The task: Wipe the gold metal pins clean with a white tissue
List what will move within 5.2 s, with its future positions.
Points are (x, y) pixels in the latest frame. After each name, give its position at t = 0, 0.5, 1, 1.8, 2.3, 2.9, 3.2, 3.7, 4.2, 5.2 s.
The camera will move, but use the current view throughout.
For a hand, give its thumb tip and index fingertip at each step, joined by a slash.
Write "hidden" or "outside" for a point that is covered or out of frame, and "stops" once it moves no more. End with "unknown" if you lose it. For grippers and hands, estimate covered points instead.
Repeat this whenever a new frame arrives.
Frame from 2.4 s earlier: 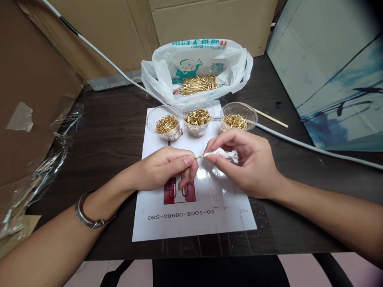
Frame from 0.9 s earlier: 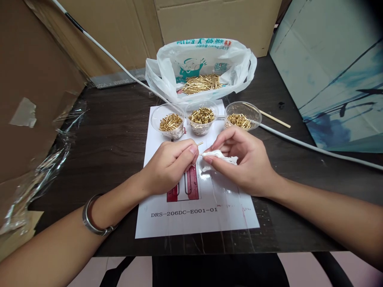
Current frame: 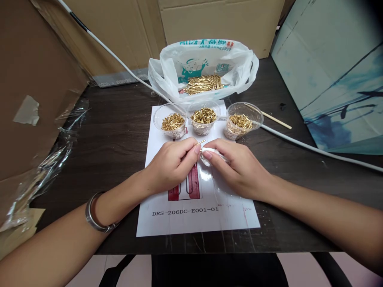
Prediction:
white tissue: (211, 154) (208, 157) (210, 156) (217, 155) (219, 155) (219, 154) (221, 156) (220, 157) (219, 160) hidden
gold metal pin: (202, 144) (204, 144) (205, 144) (205, 153) (205, 153) (207, 154) (209, 154) (208, 154) stops
left hand: (201, 149)/(194, 162) (202, 152)/(194, 164) (202, 152)/(196, 164) (201, 156)/(191, 174) (203, 156)/(203, 163) (203, 154)/(201, 169) (203, 157)/(204, 168) (203, 157)/(204, 167) (202, 158)/(201, 169) (200, 157)/(193, 170)
right hand: (206, 154)/(203, 161) (207, 156)/(214, 168) (208, 154)/(212, 166) (218, 150)/(216, 162) (217, 149)/(215, 162) (217, 152)/(221, 166) (217, 152)/(221, 166) (217, 153)/(221, 167) (213, 155)/(224, 168) (210, 155)/(219, 168)

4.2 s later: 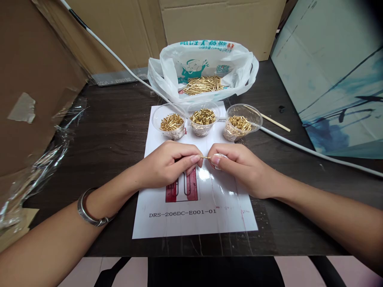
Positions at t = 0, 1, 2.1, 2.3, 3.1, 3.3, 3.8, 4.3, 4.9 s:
white tissue: (218, 162) hidden hidden hidden hidden hidden hidden hidden (212, 155)
left hand: (201, 159)/(199, 170) (199, 158)/(192, 171) (199, 160)/(195, 174) (200, 159)/(195, 173) (201, 159)/(194, 174) (201, 161)/(190, 176) (198, 159)/(192, 174) (198, 159)/(191, 174) (201, 154)/(200, 162)
right hand: (212, 156)/(223, 170) (209, 157)/(217, 169) (210, 159)/(214, 170) (211, 159)/(213, 168) (217, 164)/(215, 168) (217, 164)/(216, 169) (215, 163)/(215, 170) (212, 162)/(215, 169) (214, 159)/(212, 162)

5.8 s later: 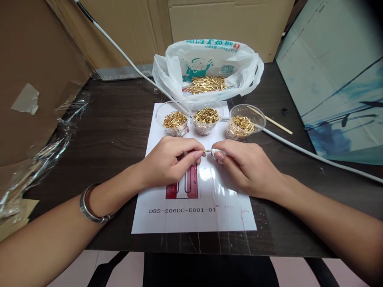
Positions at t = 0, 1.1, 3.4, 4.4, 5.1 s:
white tissue: (217, 154) (213, 157) hidden (274, 164) (274, 164)

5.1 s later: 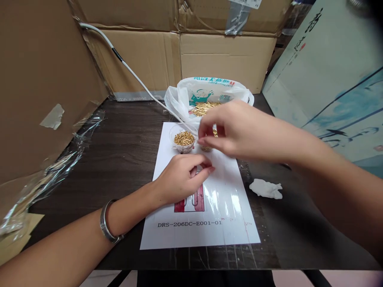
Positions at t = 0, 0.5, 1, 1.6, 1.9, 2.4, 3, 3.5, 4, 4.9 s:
gold metal pin: hidden hidden hidden hidden hidden hidden (216, 133) (214, 160) stops
left hand: (212, 170)/(211, 171) (212, 176)/(213, 177) (213, 169)/(219, 169) (212, 166)/(216, 168) (212, 165)/(215, 162) (211, 168)/(214, 168) (211, 167)/(209, 168) (213, 166)/(215, 164) stops
right hand: (206, 142)/(205, 146) (216, 170)/(224, 178) (258, 194)/(262, 189) (213, 136)/(209, 139) (209, 136)/(207, 138) (210, 135)/(206, 137) (220, 138)/(220, 139) (218, 159)/(217, 162) stops

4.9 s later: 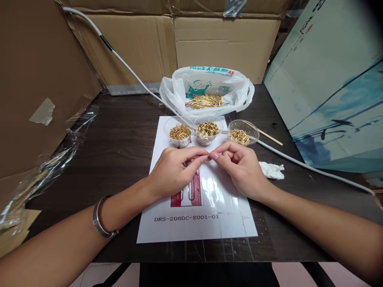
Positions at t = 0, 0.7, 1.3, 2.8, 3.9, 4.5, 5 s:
white tissue: (271, 171) (271, 171) (259, 173) (220, 162) stops
left hand: (207, 160)/(212, 157) (206, 162)/(209, 163) (205, 161)/(207, 165) (207, 167)/(208, 171) stops
right hand: (213, 155)/(214, 158) (211, 157)/(211, 159) (260, 182)/(254, 174) (216, 165)/(214, 162) (215, 165)/(213, 163) (217, 159)/(214, 163) (216, 162)/(214, 164)

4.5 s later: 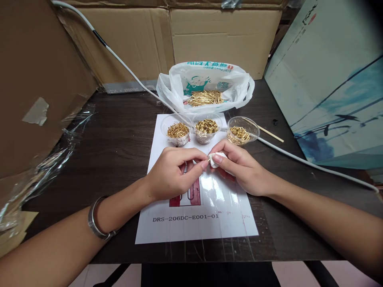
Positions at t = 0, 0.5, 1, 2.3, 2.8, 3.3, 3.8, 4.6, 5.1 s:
left hand: (206, 166)/(209, 169) (207, 165)/(208, 168) (205, 164)/(206, 167) (206, 159)/(209, 160) (207, 158)/(208, 163) (207, 158)/(209, 161) (206, 160)/(211, 161) (209, 163)/(207, 165) (205, 161)/(212, 163)

